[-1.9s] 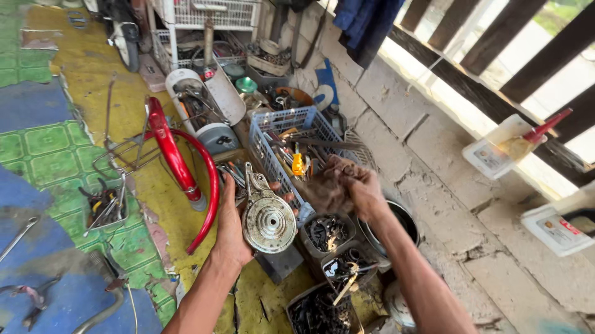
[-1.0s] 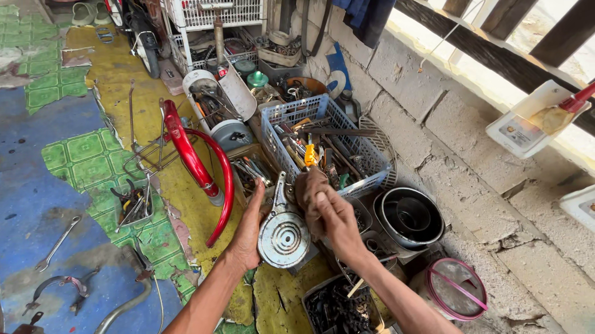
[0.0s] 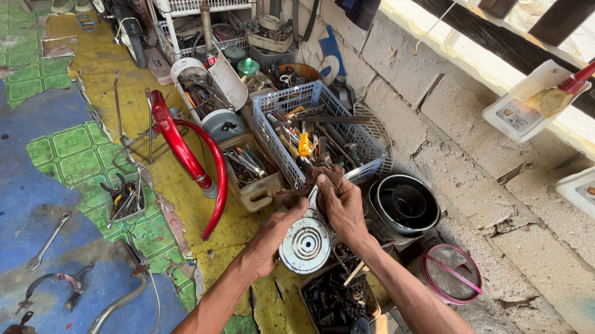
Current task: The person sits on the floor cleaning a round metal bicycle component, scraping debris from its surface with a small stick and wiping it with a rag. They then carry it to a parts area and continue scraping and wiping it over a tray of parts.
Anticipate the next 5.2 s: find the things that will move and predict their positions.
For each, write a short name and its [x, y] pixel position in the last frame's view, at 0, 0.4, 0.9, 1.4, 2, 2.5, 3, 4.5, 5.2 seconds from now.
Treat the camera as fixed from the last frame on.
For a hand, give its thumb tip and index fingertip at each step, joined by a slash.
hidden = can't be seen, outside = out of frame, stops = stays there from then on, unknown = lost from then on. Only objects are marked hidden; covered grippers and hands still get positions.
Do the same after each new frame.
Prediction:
round metal bicycle band brake: [305, 242] [284, 229] [295, 236] [300, 237] [278, 224] [270, 220] [282, 222] [281, 226] [265, 208]
dirty brown rag: [321, 178] [305, 191] [313, 196] [311, 190] [292, 201] [291, 213] [308, 184] [296, 201] [295, 191]
left hand: [298, 203]/[310, 215] [279, 196]/[288, 201] [290, 203]/[300, 207] [292, 207]/[304, 208] [270, 195]/[281, 193] [257, 192]/[269, 190] [264, 190]/[277, 186] [235, 183]/[280, 191] [195, 191]/[244, 181]
right hand: [320, 180]/[309, 178] [309, 194]/[302, 191] [310, 191]/[303, 192] [306, 184]/[298, 185] [302, 201]/[292, 190] [291, 201]/[286, 207] [313, 186]/[299, 177] [302, 199]/[294, 206] [303, 190]/[288, 186]

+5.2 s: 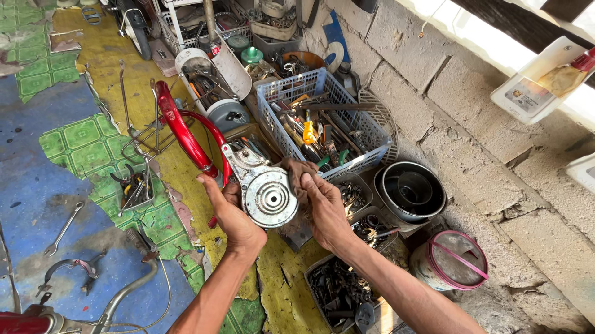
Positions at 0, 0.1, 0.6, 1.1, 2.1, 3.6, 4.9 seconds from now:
round metal bicycle band brake: [270, 196] [275, 199] [290, 209] [271, 181] [295, 179] [274, 180] [269, 203]
dirty brown rag: [299, 178] [301, 178] [302, 179] [328, 171] [313, 201] [306, 157] [281, 191]
left hand: [200, 178]/[249, 170] [205, 180]/[240, 168] [265, 177]/[261, 210] [231, 169]/[243, 189] [257, 177]/[275, 175] [255, 176]/[280, 172] [252, 174]/[265, 176]
right hand: [307, 177]/[292, 173] [310, 175]/[292, 175] [298, 185]/[294, 177] [333, 167]/[317, 177] [325, 168]/[315, 169] [289, 202]/[281, 170] [285, 214]/[290, 214]

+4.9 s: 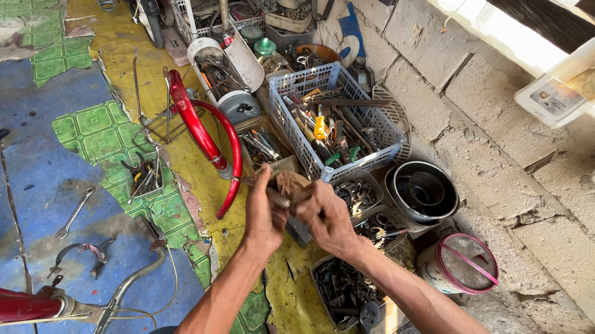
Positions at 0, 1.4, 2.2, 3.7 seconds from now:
round metal bicycle band brake: [279, 198] [273, 198] [282, 201] [286, 211]
dirty brown rag: [292, 186] [369, 187] [393, 235] hidden
left hand: [263, 167]/[275, 170] [228, 163]/[272, 166] [241, 166]/[289, 176] [252, 170]/[296, 186]
right hand: [295, 209]/[300, 209] [378, 165]/[368, 159] [394, 238]/[393, 236] [387, 206]/[387, 203]

